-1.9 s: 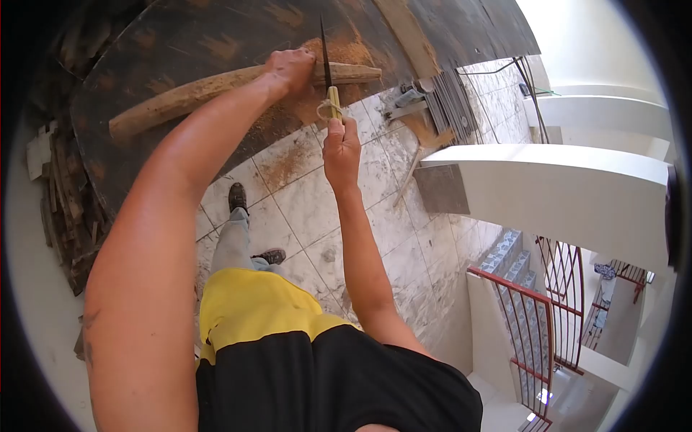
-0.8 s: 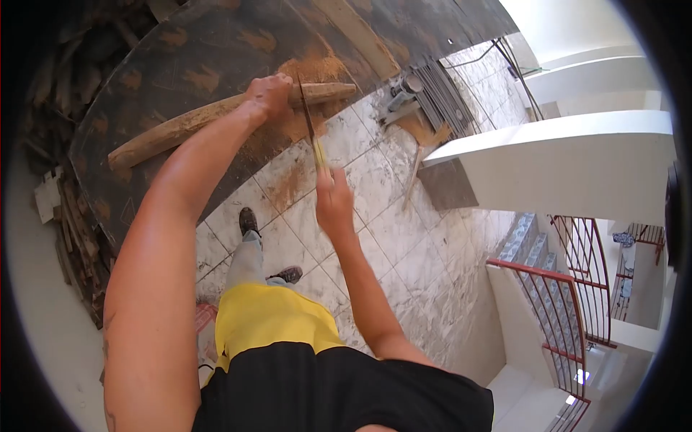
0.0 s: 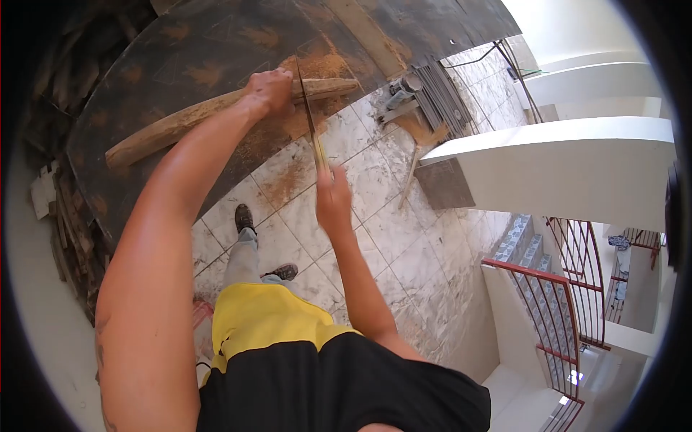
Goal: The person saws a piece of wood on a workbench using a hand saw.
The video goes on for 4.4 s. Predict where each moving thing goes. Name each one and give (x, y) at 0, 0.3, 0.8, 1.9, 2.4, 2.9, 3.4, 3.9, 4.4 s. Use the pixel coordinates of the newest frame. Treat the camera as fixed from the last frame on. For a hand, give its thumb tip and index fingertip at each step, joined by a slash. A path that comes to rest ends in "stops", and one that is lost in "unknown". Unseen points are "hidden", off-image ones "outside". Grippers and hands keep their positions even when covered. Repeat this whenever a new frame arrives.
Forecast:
hand saw with yellow handle: (315, 135) (304, 82) (316, 122) (276, 39) (278, 43) (282, 56) (291, 98) (296, 112) (288, 83)
long thick wooden beam: (200, 113) (200, 113) (198, 117) (180, 73) stops
left hand: (291, 104)/(285, 84) (286, 105)/(282, 84) (291, 99)/(282, 79) (265, 59)/(259, 43) stops
right hand: (324, 169)/(323, 166) (311, 108)/(311, 109) (324, 154)/(326, 154) (284, 71)/(287, 70) (286, 67)/(287, 70) (292, 82)/(290, 82) (300, 128)/(300, 124) (298, 133)/(298, 136) (296, 116)/(297, 117)

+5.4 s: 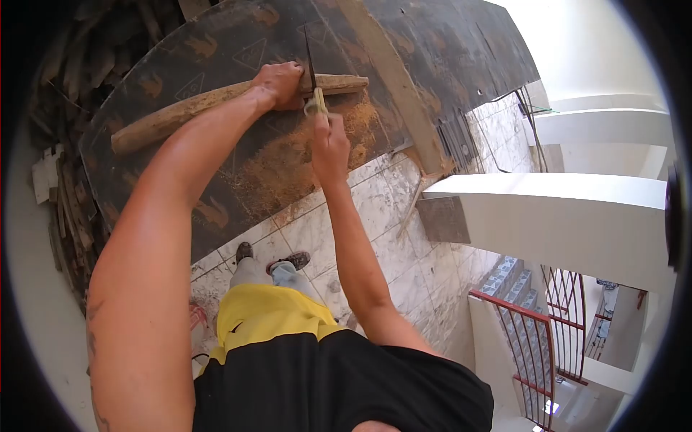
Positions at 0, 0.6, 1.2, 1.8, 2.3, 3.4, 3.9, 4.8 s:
hand saw with yellow handle: (316, 91) (329, 160) (315, 83) (321, 120) (328, 171) (334, 181) (324, 141) (321, 127)
long thick wooden beam: (205, 103) (206, 101) (207, 103) (207, 100) (205, 103) (210, 101) (210, 95) (221, 90)
right hand: (323, 122)/(320, 126) (328, 183)/(325, 183) (315, 109)/(315, 110) (324, 151)/(327, 156) (333, 202)/(332, 200) (343, 215)/(337, 213) (324, 171)/(326, 171) (319, 157)/(326, 157)

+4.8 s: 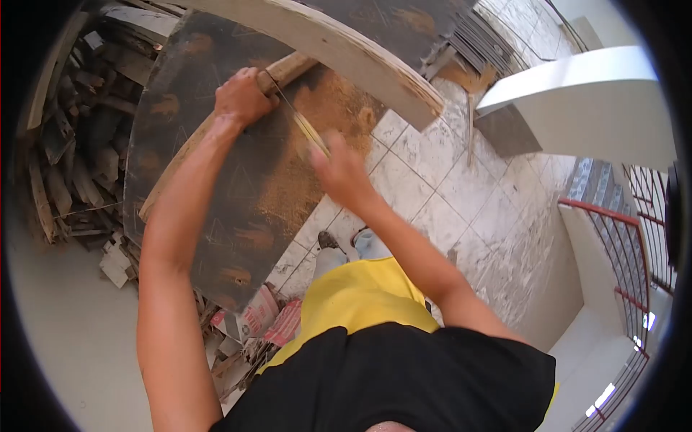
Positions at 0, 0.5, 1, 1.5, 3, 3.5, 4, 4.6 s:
hand saw with yellow handle: (299, 119) (277, 89) (273, 86) (299, 115) (301, 111) (303, 114) (276, 88) (316, 133)
left hand: (272, 100)/(256, 81) (272, 94)/(253, 76) (273, 91)/(253, 73) (273, 94)/(252, 78) (269, 97)/(254, 77) (261, 91)/(250, 74) (266, 92)/(251, 73) (268, 89)/(251, 74)
right hand: (312, 151)/(323, 144) (288, 109)/(304, 111) (293, 112)/(306, 112) (315, 144)/(326, 143) (312, 143)/(323, 137) (322, 148)/(331, 143) (291, 111)/(303, 112) (331, 158)/(341, 155)

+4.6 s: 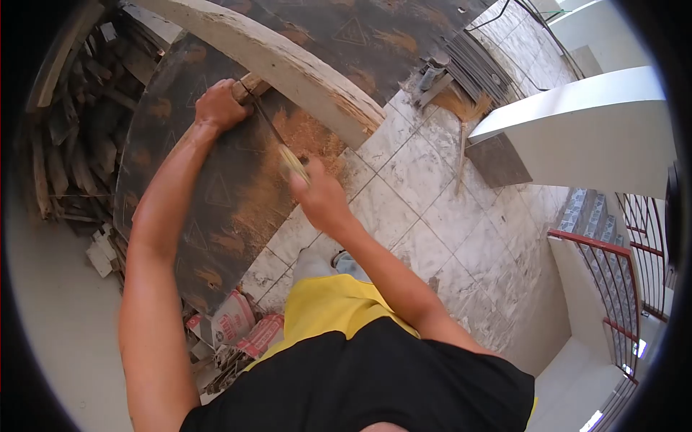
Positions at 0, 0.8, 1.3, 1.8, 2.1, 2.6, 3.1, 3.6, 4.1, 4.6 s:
hand saw with yellow handle: (283, 149) (321, 150) (347, 149) (304, 113) (287, 131) (271, 126) (286, 128) (292, 123) (291, 122) (290, 172)
long thick wooden beam: (186, 135) (176, 154) (179, 144) (179, 144) (179, 144) (183, 138) hidden hidden hidden hidden
short wooden offcut block: hidden (283, 96) (283, 96) (258, 182) (104, 325) hidden hidden hidden hidden hidden
left hand: (249, 105)/(236, 89) (245, 106)/(235, 87) (266, 78)/(245, 44) (258, 191)/(251, 174) (120, 332)/(116, 313) (155, 200)/(142, 177) unknown
right hand: (294, 174)/(307, 172) (333, 177)/(338, 180) (371, 174)/(365, 185) (344, 118)/(343, 128) (320, 137)/(326, 147) (295, 154)/(296, 169) (297, 146)/(303, 162) (300, 145)/(313, 153) (300, 138)/(314, 151) (319, 194)/(319, 203)

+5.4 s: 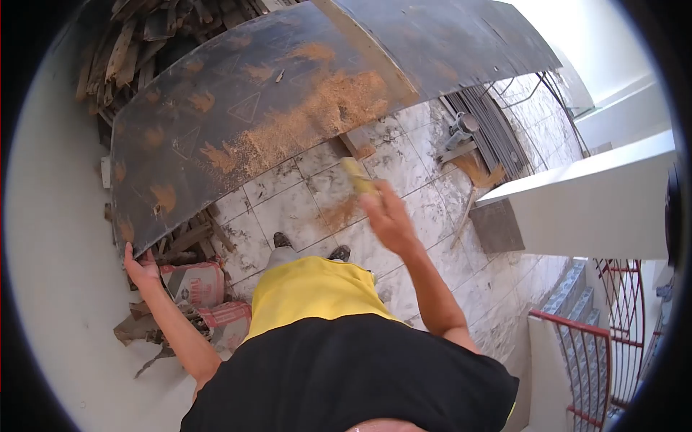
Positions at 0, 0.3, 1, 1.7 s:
hand saw with yellow handle: (351, 167) (347, 179) (398, 163) (442, 250)
left hand: (127, 245)/(129, 241) (148, 243)/(152, 239) (217, 223)/(222, 230) (376, 110)/(378, 102)
right hand: (362, 196)/(362, 195) (366, 192)/(363, 198) (382, 203)/(393, 184) (427, 275)/(436, 267)

